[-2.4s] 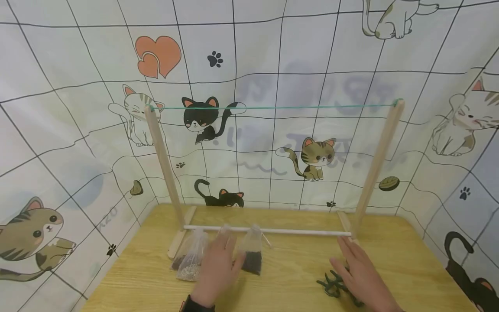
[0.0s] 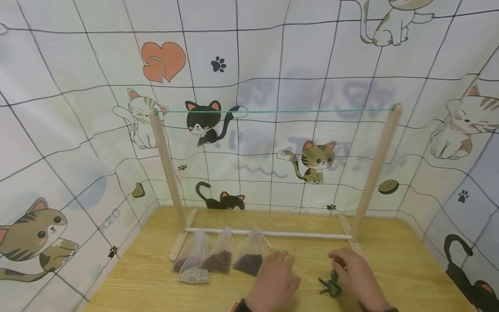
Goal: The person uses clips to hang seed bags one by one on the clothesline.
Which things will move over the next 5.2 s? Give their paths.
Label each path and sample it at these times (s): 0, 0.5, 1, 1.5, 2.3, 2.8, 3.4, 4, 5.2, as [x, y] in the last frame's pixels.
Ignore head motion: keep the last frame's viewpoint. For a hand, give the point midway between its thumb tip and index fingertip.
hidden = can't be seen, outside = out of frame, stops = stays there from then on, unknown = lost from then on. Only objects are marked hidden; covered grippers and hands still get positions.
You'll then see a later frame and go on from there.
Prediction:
mesh bag of black seeds: [249, 256] [249, 256] [249, 256] [249, 256] [257, 263] [256, 261] [262, 257] [296, 227] [343, 156]
green plastic clip: hidden [301, 254] [293, 255] [294, 256] [302, 257] [304, 258] [313, 252] [339, 206] [386, 106]
left hand: [300, 269] [302, 258] [300, 258] [301, 259] [258, 240] [255, 241] [269, 244] [305, 215] [353, 136]
right hand: [333, 261] [311, 248] [305, 247] [302, 251] [307, 251] [308, 253] [322, 247] [351, 204] [402, 96]

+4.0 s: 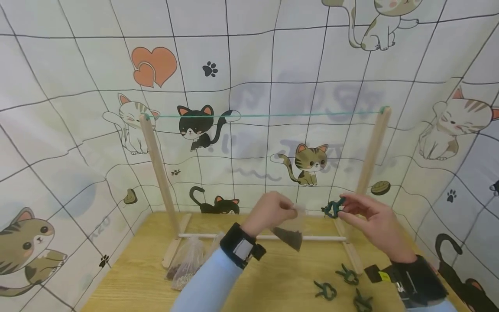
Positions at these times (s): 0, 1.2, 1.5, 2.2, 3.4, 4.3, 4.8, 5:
mesh bag of black seeds: [290, 231] [335, 158] [339, 156] [347, 155] [344, 163] stops
green plastic clip: [332, 208] [375, 109] [372, 113] [360, 123] [357, 134] stops
left hand: [298, 218] [345, 138] [348, 133] [356, 132] [297, 164] [244, 218] [246, 235] [249, 239]
right hand: [344, 206] [390, 99] [385, 100] [369, 108] [373, 120] [346, 217] [335, 242] [332, 246]

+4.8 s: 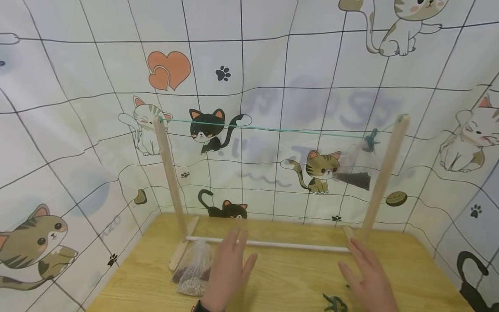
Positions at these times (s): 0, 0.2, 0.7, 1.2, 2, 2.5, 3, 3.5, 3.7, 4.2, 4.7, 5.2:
mesh bag of reddish-brown seeds: [208, 272] [208, 272] [208, 272] [208, 272] [208, 272] [208, 272] [208, 272] [208, 272] [208, 272] [208, 272] [228, 248] [229, 249]
green plastic clip: [335, 303] [335, 303] [335, 303] [335, 303] [321, 281] [311, 267] [295, 271] [291, 272] [291, 271] [299, 271] stops
left hand: [254, 241] [256, 245] [273, 255] [301, 282] [299, 281] [299, 275] [303, 275] [300, 276] [300, 277] [279, 265] [234, 250] [232, 250]
right hand: [347, 252] [343, 256] [337, 269] [332, 292] unknown

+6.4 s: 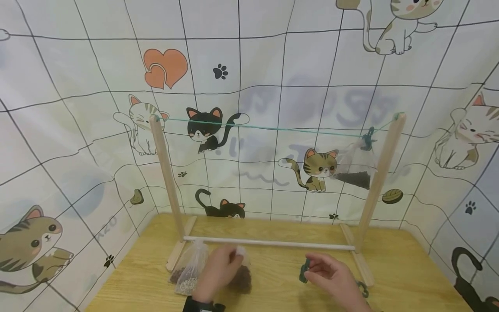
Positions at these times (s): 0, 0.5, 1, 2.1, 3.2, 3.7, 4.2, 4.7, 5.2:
mesh bag of reddish-brown seeds: [241, 274] [265, 251] [287, 214] [313, 171] [319, 172] [323, 176] stops
green plastic clip: [305, 270] [321, 232] [338, 169] [333, 134] [325, 145] [330, 153] stops
left hand: [242, 259] [265, 236] [289, 195] [322, 149] [321, 145] [315, 157] [280, 180] [257, 209] [252, 240]
right hand: [309, 263] [329, 229] [349, 165] [345, 125] [330, 134] [334, 140] [353, 169] [336, 216] [328, 244]

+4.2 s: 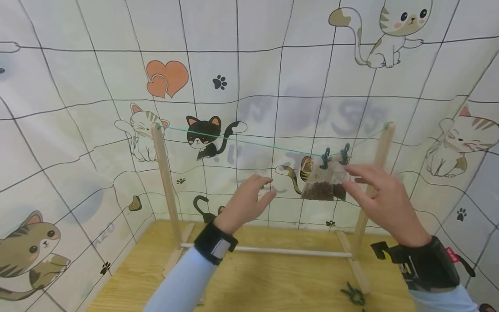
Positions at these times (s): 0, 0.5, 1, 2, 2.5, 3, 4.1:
green plastic clip: [354, 295] [354, 295] hidden hidden [349, 292] [347, 291] [289, 270]
left hand: [277, 186] [254, 214] [250, 245] [271, 270] [296, 290] [300, 295] [290, 272]
right hand: [347, 176] [332, 222] [324, 249] [338, 266] [350, 293] [350, 299] [290, 272]

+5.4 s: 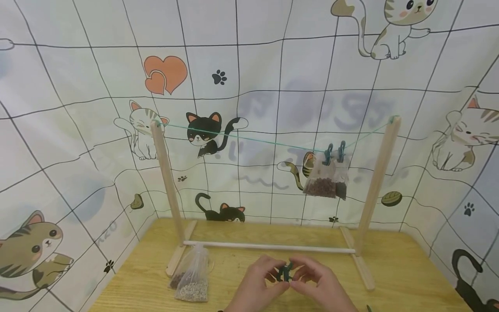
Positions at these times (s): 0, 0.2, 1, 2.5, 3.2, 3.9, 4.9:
mesh bag of pale seeds: [193, 282] [193, 282] [193, 282] [202, 289] [243, 256] [272, 201] [276, 180]
green plastic clip: [285, 272] [284, 273] [290, 274] [291, 275] [300, 234] [302, 153] [290, 152]
left hand: [293, 274] [293, 276] [218, 245] [207, 271] [247, 232] [274, 179] [283, 156]
right hand: [293, 268] [293, 270] [295, 269] [298, 269] [306, 231] [311, 150] [299, 146]

